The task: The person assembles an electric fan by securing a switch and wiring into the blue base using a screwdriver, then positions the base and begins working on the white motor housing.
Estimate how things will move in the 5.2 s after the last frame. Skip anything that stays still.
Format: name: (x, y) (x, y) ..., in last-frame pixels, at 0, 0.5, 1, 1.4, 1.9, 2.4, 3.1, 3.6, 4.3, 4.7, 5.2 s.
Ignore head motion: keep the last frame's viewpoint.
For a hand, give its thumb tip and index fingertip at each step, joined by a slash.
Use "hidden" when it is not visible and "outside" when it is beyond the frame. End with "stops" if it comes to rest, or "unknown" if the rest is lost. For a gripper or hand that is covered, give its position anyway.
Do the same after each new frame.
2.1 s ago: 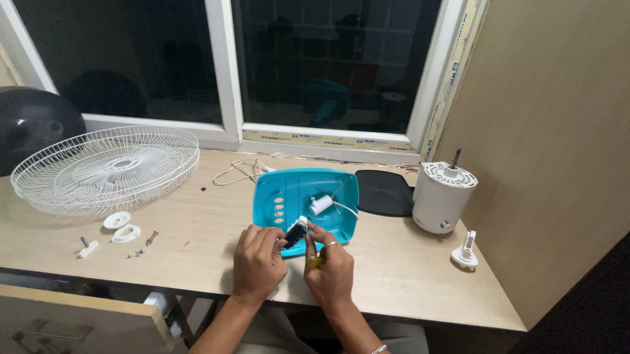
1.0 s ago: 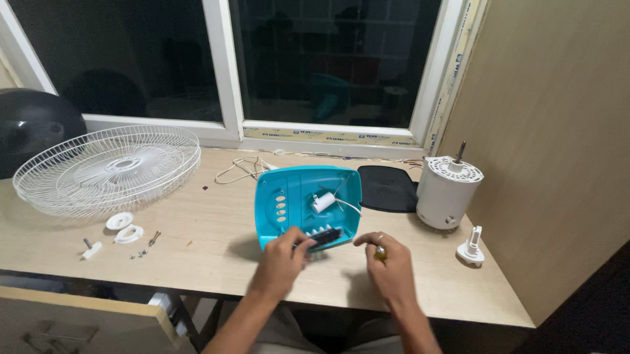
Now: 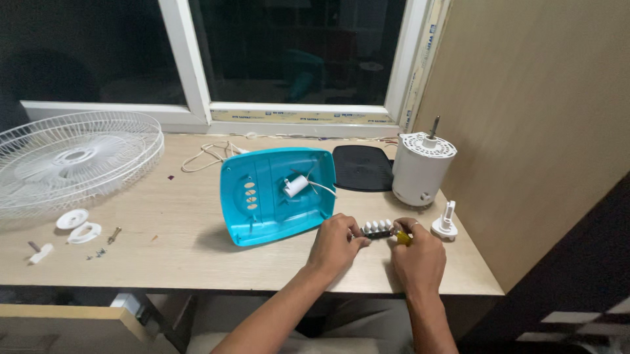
black push-button switch block with white buttons: (378, 230) (406, 222) stops
yellow-handled screwdriver: (404, 238) (425, 226) (435, 221) (366, 236) (297, 259) (251, 246) (247, 251) stops
left hand: (369, 242)/(357, 240) (395, 249)/(403, 235) (394, 249)/(398, 231) (345, 237)/(344, 228) (275, 241)/(274, 239) (164, 242)/(162, 242) (101, 260)/(91, 261) (97, 259)/(91, 263) (119, 251)/(110, 256) (215, 227)/(197, 210) (235, 226)/(226, 218)
right hand: (395, 236)/(398, 223) (425, 229)/(424, 215) (434, 221)/(439, 207) (351, 231)/(353, 222) (286, 252)/(276, 236) (257, 253)/(249, 239) (257, 257)/(245, 237) (258, 260)/(245, 238) (255, 258)/(246, 241) stops

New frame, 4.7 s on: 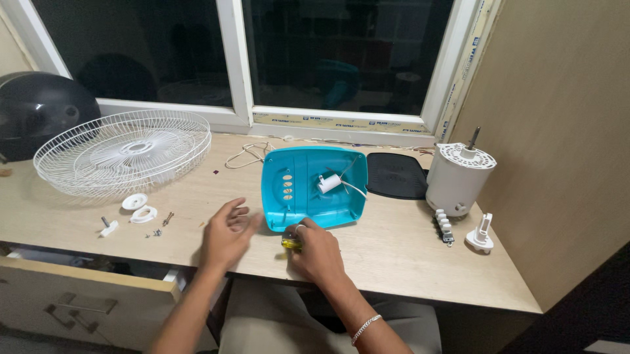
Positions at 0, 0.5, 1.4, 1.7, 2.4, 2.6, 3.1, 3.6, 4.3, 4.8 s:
yellow-handled screwdriver: (290, 242) (291, 244) (349, 207) (340, 213) (332, 215) (329, 215) (343, 212) (346, 189) (351, 192) (350, 193)
blue plastic fan base: (314, 189) (312, 187) (299, 189) (303, 195) (313, 189) stops
left hand: (260, 218)/(244, 201) (278, 219)/(269, 211) (257, 211)/(250, 207) (264, 221)/(246, 198) (310, 217)/(300, 186) (318, 206)/(301, 173) (317, 200)/(309, 179) (318, 205)/(310, 185) (334, 198)/(322, 181) (333, 199)/(320, 180)
right hand: (295, 249)/(288, 233) (293, 251)/(288, 237) (340, 214)/(349, 201) (333, 221)/(337, 206) (321, 220)/(333, 206) (321, 220)/(332, 204) (340, 207)/(355, 197) (344, 186)/(355, 182) (346, 192)/(356, 187) (345, 191)/(359, 187)

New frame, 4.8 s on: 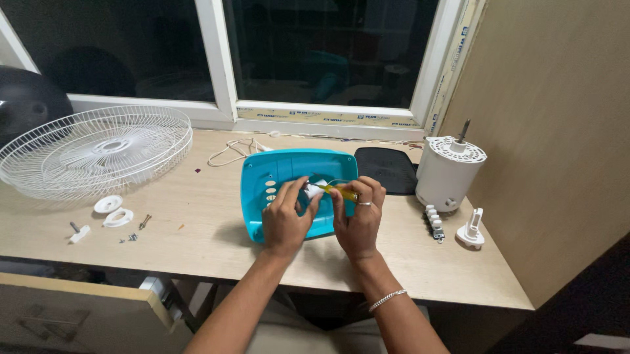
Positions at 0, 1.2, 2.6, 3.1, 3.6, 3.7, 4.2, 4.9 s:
yellow-handled screwdriver: (337, 192) (325, 197) (319, 196) (320, 196) (324, 200) (326, 197) stops
right hand: (332, 189)/(346, 184) (314, 197)/(323, 184) (315, 196)/(320, 188) (322, 196)/(323, 187) (311, 198)/(323, 189) (312, 196)/(330, 188) (319, 195)/(322, 180) (316, 197)/(326, 185)

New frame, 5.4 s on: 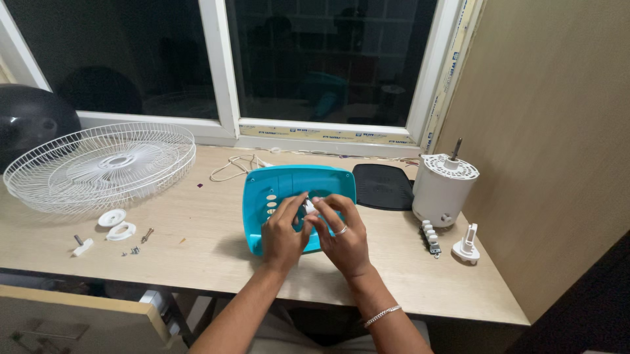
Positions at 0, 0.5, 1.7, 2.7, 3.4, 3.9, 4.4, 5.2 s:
right hand: (307, 216)/(312, 197) (322, 209)/(322, 192) (313, 211)/(317, 198) (321, 215)/(322, 202) (317, 218)/(323, 201) (318, 218)/(324, 201) (324, 219)/(328, 201) (317, 221)/(324, 210)

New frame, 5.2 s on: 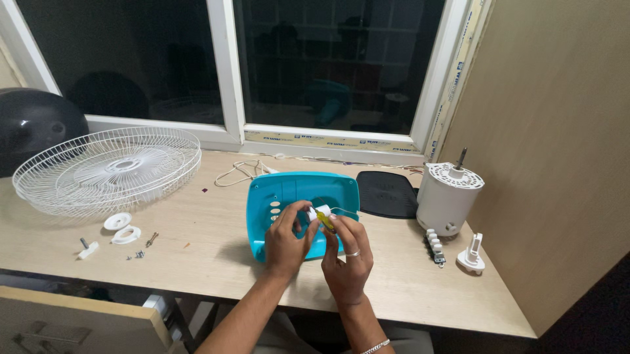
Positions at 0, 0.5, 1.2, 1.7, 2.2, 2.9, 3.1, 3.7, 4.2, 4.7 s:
yellow-handled screwdriver: (326, 220) (320, 218) (319, 218) (320, 218) (323, 220) (334, 220) (339, 230) (336, 218) hidden hidden
right hand: (324, 229)/(331, 218) (319, 229)/(324, 215) (319, 230)/(321, 217) (321, 230)/(324, 216) (324, 231)/(327, 214) (338, 230)/(341, 213) (344, 229)/(351, 209) (320, 210)/(324, 199) (315, 212)/(316, 205) (313, 216)/(316, 204)

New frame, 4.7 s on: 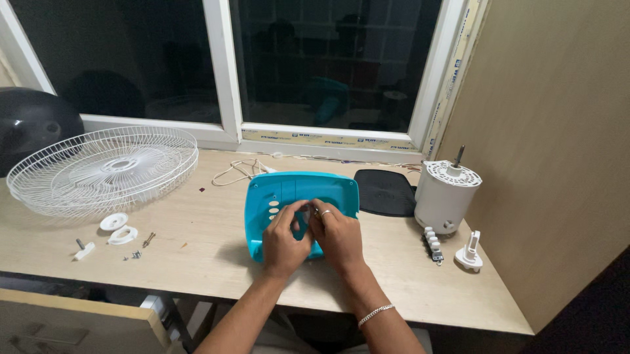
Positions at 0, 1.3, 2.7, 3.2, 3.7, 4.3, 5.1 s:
yellow-handled screwdriver: hidden (322, 222) (325, 222) (324, 222) (326, 219) (336, 217) (352, 213)
left hand: (311, 225)/(306, 202) (310, 224)/(307, 203) (311, 223)/(306, 204) (314, 225)/(307, 205) (312, 226)/(306, 205) (315, 220)/(305, 203) (298, 212)/(298, 203)
right hand: (310, 215)/(314, 203) (313, 214)/(315, 205) (311, 213)/(315, 206) (311, 217)/(313, 204) (317, 215)/(318, 202) (328, 204)/(331, 199) (348, 201)/(348, 202)

